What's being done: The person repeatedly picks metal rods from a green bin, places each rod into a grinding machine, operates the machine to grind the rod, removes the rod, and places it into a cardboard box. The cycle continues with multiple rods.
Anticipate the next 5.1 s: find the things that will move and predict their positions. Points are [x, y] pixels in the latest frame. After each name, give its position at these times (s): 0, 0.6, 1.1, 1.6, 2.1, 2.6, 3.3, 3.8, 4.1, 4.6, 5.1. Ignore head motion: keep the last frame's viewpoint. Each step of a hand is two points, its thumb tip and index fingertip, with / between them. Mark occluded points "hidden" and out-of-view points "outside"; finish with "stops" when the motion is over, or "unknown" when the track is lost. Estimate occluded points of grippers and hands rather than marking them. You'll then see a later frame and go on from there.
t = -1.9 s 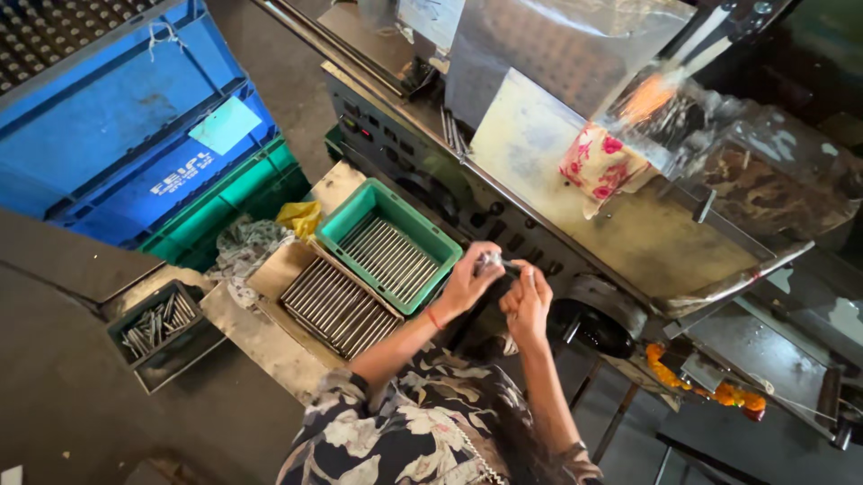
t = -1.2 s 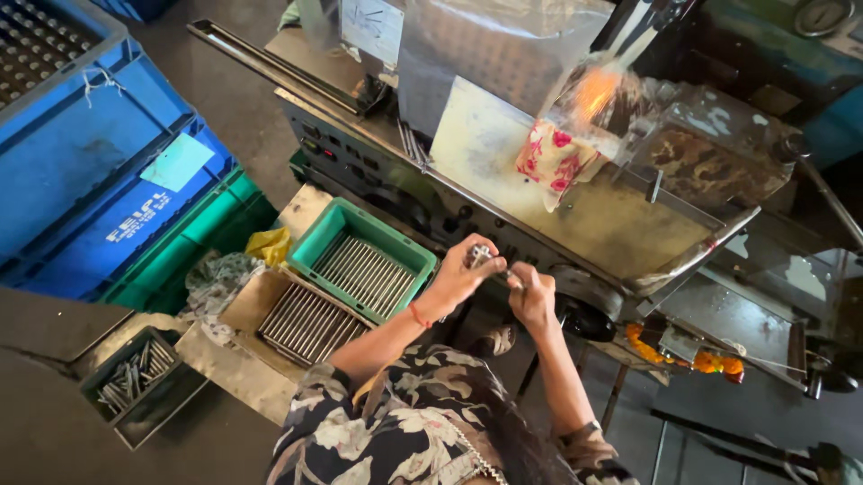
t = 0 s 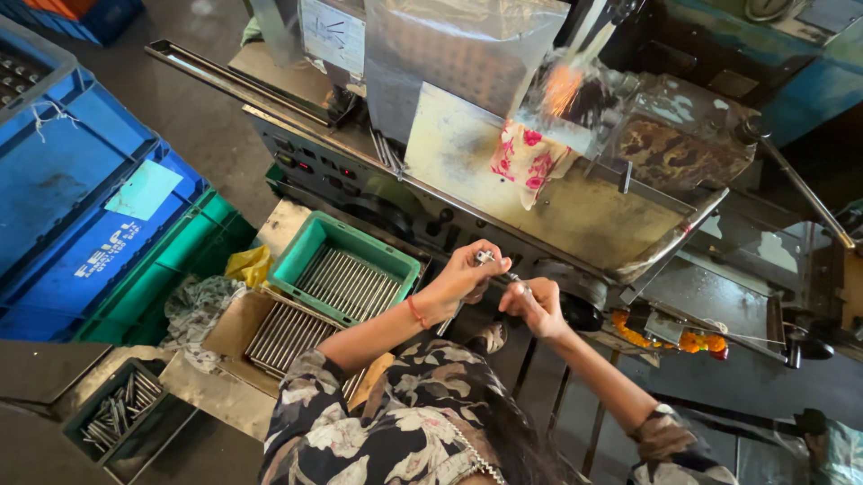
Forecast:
steel rod: [461, 296] [412, 296] [505, 185] [556, 125] [547, 138] [546, 140] [553, 142] [572, 119] [562, 123] [539, 121] [541, 118]
steel rod: hidden hidden hidden hidden [549, 101] [549, 101] [552, 120] [566, 122] [558, 126] [536, 125] [536, 120]
metal ring clamp (grinding dog): [484, 257] [436, 257] [507, 177] hidden hidden hidden hidden [552, 97] [538, 105] [515, 109] [520, 105]
metal ring clamp (grinding dog): hidden hidden hidden hidden [524, 90] [524, 90] [532, 105] [545, 100] [530, 109] [509, 113] [511, 111]
long metal machine lever: [806, 191] [806, 191] [806, 191] [777, 215] [780, 220] [785, 223] [791, 226] [793, 234] [795, 231] [793, 224] [796, 213]
left hand: [504, 263]/[494, 265] [442, 254]/[432, 260] [522, 192]/[520, 179] [565, 79]/[555, 82] [553, 93]/[549, 95] [551, 96]/[545, 93] [561, 100]/[549, 95] [584, 101]/[560, 90] [572, 106]/[546, 98] [545, 107]/[518, 101] [546, 99]/[519, 94]
right hand: [515, 287]/[505, 308] [511, 280]/[538, 289] [719, 220]/[715, 231] [812, 244]/[803, 271] [822, 272]/[808, 289] [825, 279]/[808, 298] [821, 285]/[807, 308] [829, 299]/[813, 313] [833, 301]/[815, 315] [831, 297]/[810, 314] [822, 292]/[806, 313]

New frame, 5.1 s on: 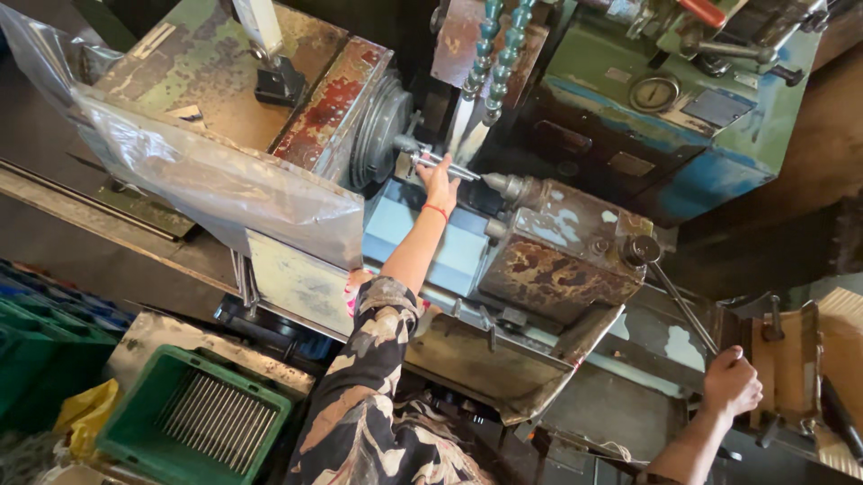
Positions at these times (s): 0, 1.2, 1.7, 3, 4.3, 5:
steel rod: [444, 168] [368, 265] [268, 351] [230, 370] hidden hidden
metal ring clamp (grinding dog): [417, 160] [373, 249] [271, 341] [222, 357] [388, 389] [371, 398]
long metal machine lever: [688, 315] [649, 338] stops
left hand: [451, 147]/[425, 140] [392, 259]/[381, 274] [292, 332]/[288, 344] [245, 366]/[252, 364] [205, 469]/[195, 467] [234, 456]/[231, 457]
right hand: [741, 339]/[729, 358] [560, 452]/[578, 443] [373, 341]/[356, 342] [239, 362]/[243, 352] [412, 402]/[417, 392] [394, 410]/[399, 399]

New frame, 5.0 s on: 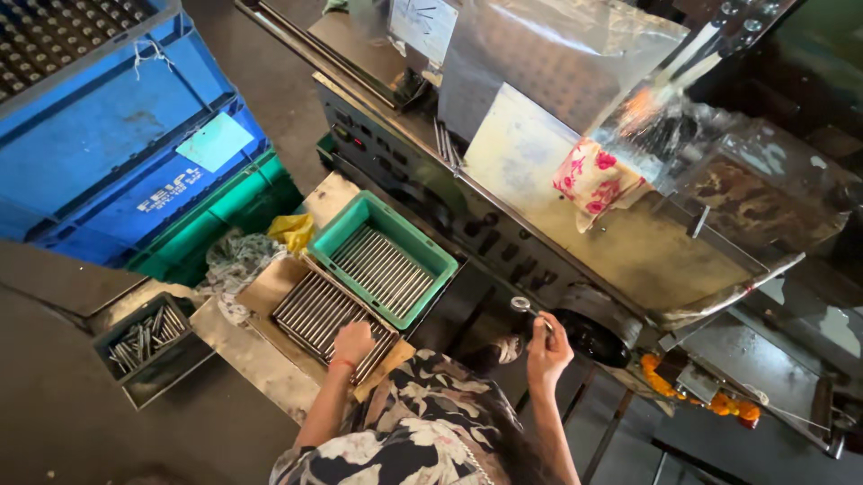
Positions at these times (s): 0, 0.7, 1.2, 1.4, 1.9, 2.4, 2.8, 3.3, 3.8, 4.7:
steel rod: [352, 337] [482, 288] [482, 301] [490, 269] [503, 288] [519, 287] [530, 291] [522, 287] [487, 249] [632, 143]
metal ring clamp (grinding dog): [520, 304] [503, 264] [500, 301] [500, 260] [510, 279] [527, 279] [541, 282] [532, 279] [496, 245] hidden
small metal wrench: hidden hidden hidden [527, 283] [540, 309] [554, 315] [570, 321] [557, 320] [601, 312] hidden
left hand: [374, 328]/[370, 329] [503, 277]/[508, 257] [507, 314]/[502, 298] [520, 273]/[510, 267] [536, 293]/[526, 287] [549, 294]/[542, 290] [561, 293]/[551, 292] [556, 290]/[544, 288] [504, 257]/[495, 243] [658, 93]/[637, 95]
right hand: [539, 321]/[542, 314] [532, 282]/[529, 274] [526, 293]/[520, 314] [533, 283]/[523, 293] [539, 310]/[543, 302] [548, 323]/[535, 326] [564, 330]/[551, 340] [555, 318]/[534, 335] [588, 300]/[605, 317] outside

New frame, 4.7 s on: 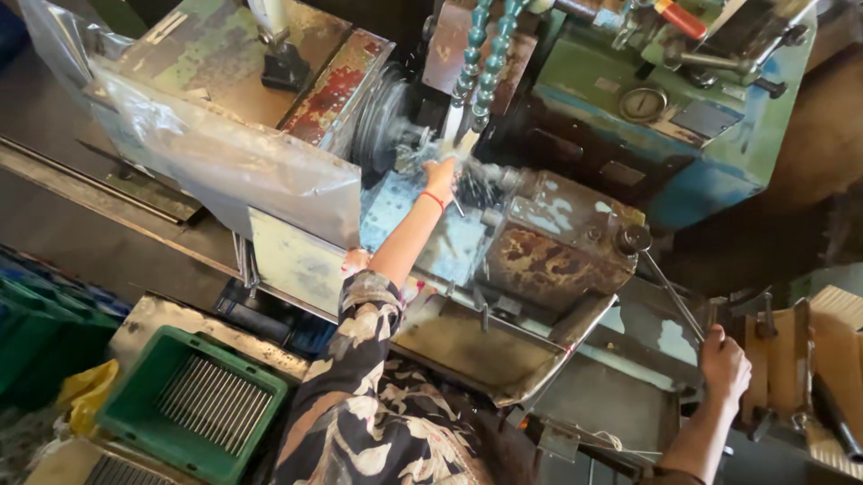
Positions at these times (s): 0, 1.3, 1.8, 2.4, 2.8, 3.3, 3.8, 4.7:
steel rod: hidden [455, 161] [452, 166] [459, 167] [456, 174] [443, 164] [439, 168] [276, 331]
steel rod: [453, 198] [453, 199] [455, 192] [469, 162] [465, 167] [452, 160] stops
metal ring clamp (grinding dog): hidden [426, 148] [429, 150] [435, 145] [432, 150] [420, 151] [415, 151] [307, 311]
metal ring clamp (grinding dog): hidden hidden hidden [445, 142] [442, 147] [427, 146] stops
left hand: [461, 147]/[446, 150] [460, 155]/[444, 142] [462, 156]/[450, 148] [470, 144]/[453, 136] [469, 148]/[452, 140] [451, 142]/[427, 135] [445, 129]/[425, 127] [322, 313]/[298, 313]
right hand: [716, 318]/[714, 337] [733, 331]/[725, 358] [730, 332]/[721, 355] [740, 336]/[731, 349] [741, 334]/[731, 345] [729, 331]/[721, 353] [741, 386]/[713, 399] [507, 396]/[499, 395]

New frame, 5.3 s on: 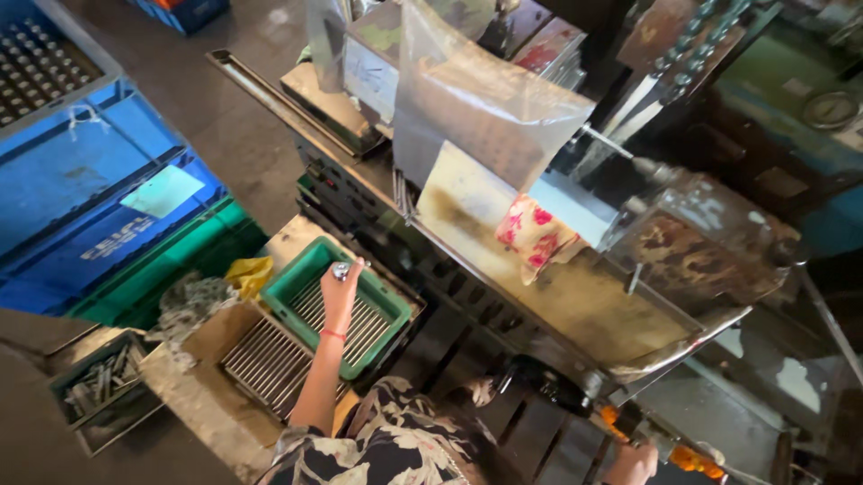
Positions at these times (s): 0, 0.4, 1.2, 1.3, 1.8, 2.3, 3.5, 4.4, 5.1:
steel rod: [341, 273] [375, 265] [365, 306] [367, 315] [360, 300] [382, 339] hidden hidden hidden
steel rod: hidden hidden hidden hidden hidden hidden [372, 340] [424, 342] [424, 347]
metal ring clamp (grinding dog): [343, 269] [377, 261] [368, 302] [370, 311] [359, 295] [446, 287] [423, 331] [449, 337] [453, 312]
left hand: [361, 261]/[358, 273] [396, 256]/[384, 267] [386, 288]/[373, 304] [397, 305]/[372, 312] [379, 275]/[381, 295] [397, 335]/[397, 324] [378, 332]/[382, 327] [451, 360]/[448, 340] [469, 327]/[464, 322]
right hand: [648, 431]/[639, 426] [634, 431]/[629, 425] [409, 288]/[403, 305] [404, 291]/[400, 305] [386, 293]/[386, 288] [470, 303]/[472, 299] [449, 340]/[448, 334] [484, 329]/[470, 353] [479, 334]/[487, 328]

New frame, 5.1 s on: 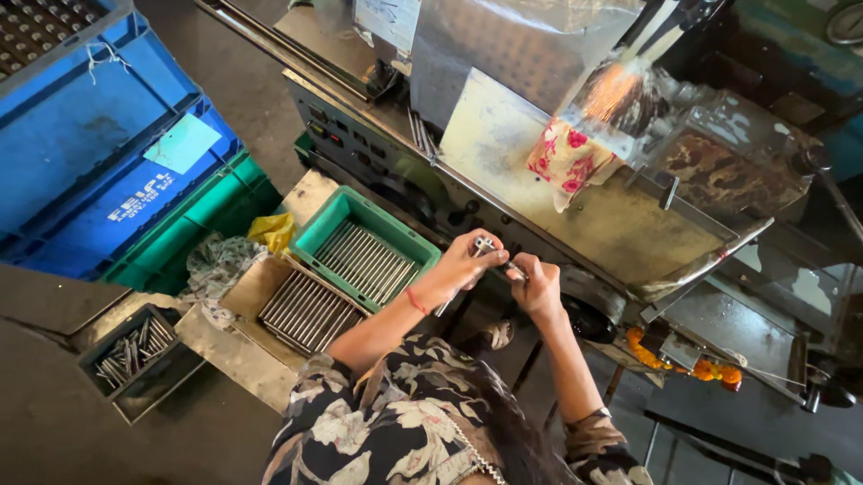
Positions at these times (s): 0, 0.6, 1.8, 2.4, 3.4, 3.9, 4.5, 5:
steel rod: [460, 280] [484, 270] [420, 301] [416, 289] [594, 159] [603, 121] stops
metal ring clamp (grinding dog): [484, 245] [490, 262] [414, 274] [407, 268] [612, 128] hidden hidden hidden
small metal wrench: [516, 271] [528, 289] [526, 312] [534, 302] [828, 263] hidden hidden hidden
long metal machine lever: [843, 205] [843, 205] [843, 205] [843, 205] [843, 205] [847, 232] stops
left hand: [503, 256]/[497, 254] [510, 270]/[503, 265] [415, 254]/[405, 274] [409, 249]/[401, 268] [628, 116]/[613, 122] [618, 67]/[593, 75] [608, 78]/[607, 74] [613, 78]/[606, 71]
right hand: [510, 266]/[518, 259] [514, 291]/[516, 280] [511, 301]/[527, 320] [521, 294]/[523, 305] [813, 247]/[822, 266] outside/[858, 303] outside/[862, 312] outside/[862, 311]

